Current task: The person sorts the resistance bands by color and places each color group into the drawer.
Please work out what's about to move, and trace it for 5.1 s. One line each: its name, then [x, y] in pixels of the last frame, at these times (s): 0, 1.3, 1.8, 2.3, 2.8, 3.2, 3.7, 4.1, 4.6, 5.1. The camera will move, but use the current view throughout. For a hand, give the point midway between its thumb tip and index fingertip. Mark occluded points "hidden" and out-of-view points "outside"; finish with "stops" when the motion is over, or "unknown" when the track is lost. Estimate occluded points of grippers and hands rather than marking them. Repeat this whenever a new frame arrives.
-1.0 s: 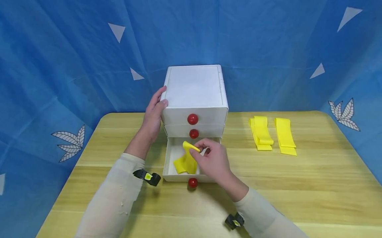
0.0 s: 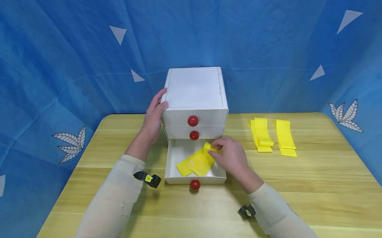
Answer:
yellow resistance band: [261, 135] [261, 135] [261, 135] [261, 135] [262, 135] [262, 134] [262, 133] [262, 129] [263, 123] [259, 121]
right hand: [211, 149] [255, 118] [259, 116] [258, 119] [259, 121] [259, 121] [263, 119] [267, 116] [270, 111] [268, 110]

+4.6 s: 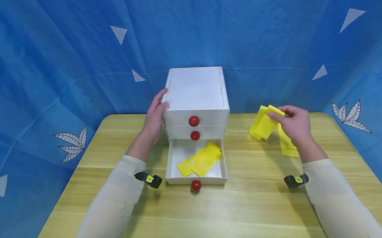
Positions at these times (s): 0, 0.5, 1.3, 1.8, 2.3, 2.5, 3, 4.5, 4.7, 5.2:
yellow resistance band: [264, 123] [261, 122] [231, 141] [203, 155] [184, 160] [188, 163] [194, 162] [200, 161] stops
right hand: [272, 111] [270, 111] [237, 132] [209, 145] [187, 151] [193, 153] [206, 151] [260, 127] [268, 122] [281, 117]

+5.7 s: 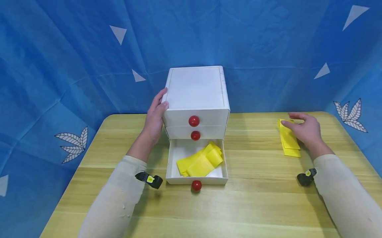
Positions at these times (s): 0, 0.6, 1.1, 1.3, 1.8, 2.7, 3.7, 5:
yellow resistance band: [289, 138] [289, 138] [288, 138] [289, 138] [292, 129] hidden [197, 159] [195, 165]
right hand: [286, 117] [286, 121] [289, 123] [292, 122] [306, 114] [286, 121] [210, 148] [211, 150]

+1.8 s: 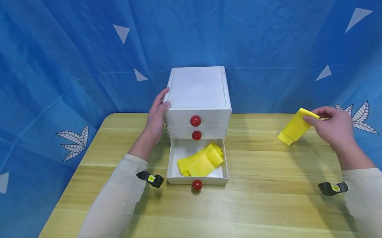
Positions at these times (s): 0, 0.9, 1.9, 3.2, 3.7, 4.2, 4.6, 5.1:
yellow resistance band: [297, 126] hidden [201, 155] [198, 163] stops
right hand: [308, 116] [288, 122] [211, 148] [212, 151] [219, 155] [222, 168] [212, 185] [205, 190]

